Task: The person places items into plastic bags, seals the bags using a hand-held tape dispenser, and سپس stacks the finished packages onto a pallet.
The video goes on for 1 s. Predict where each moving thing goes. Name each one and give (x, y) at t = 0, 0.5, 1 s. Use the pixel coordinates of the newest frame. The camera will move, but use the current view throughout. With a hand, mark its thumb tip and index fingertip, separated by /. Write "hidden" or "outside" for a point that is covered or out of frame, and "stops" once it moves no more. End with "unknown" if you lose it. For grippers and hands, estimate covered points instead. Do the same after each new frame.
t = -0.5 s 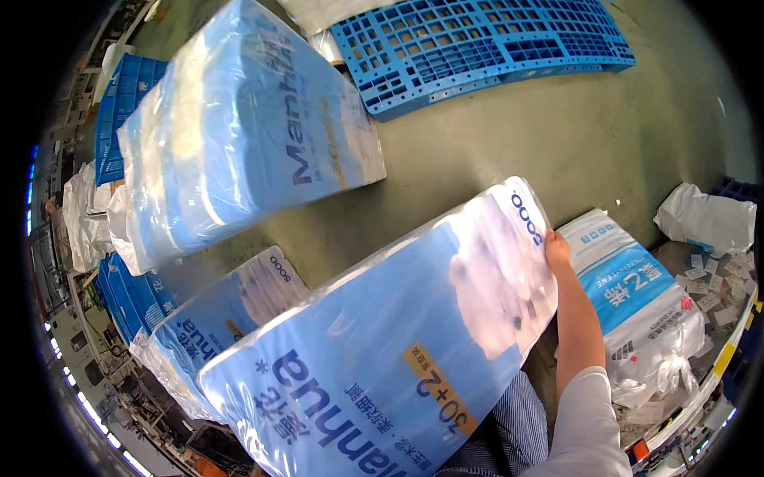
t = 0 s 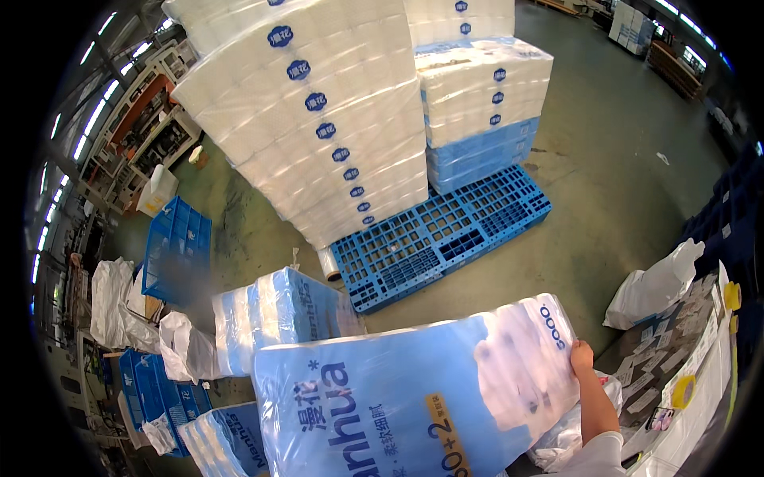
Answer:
blue Manhua tissue package: (412, 397) (501, 296) (555, 184)
left hand: (335, 384)/(351, 387) (404, 239)/(416, 253) (457, 118)/(466, 140)
right hand: (577, 340)/(576, 345) (663, 345)/(659, 351) (662, 288)/(657, 296)

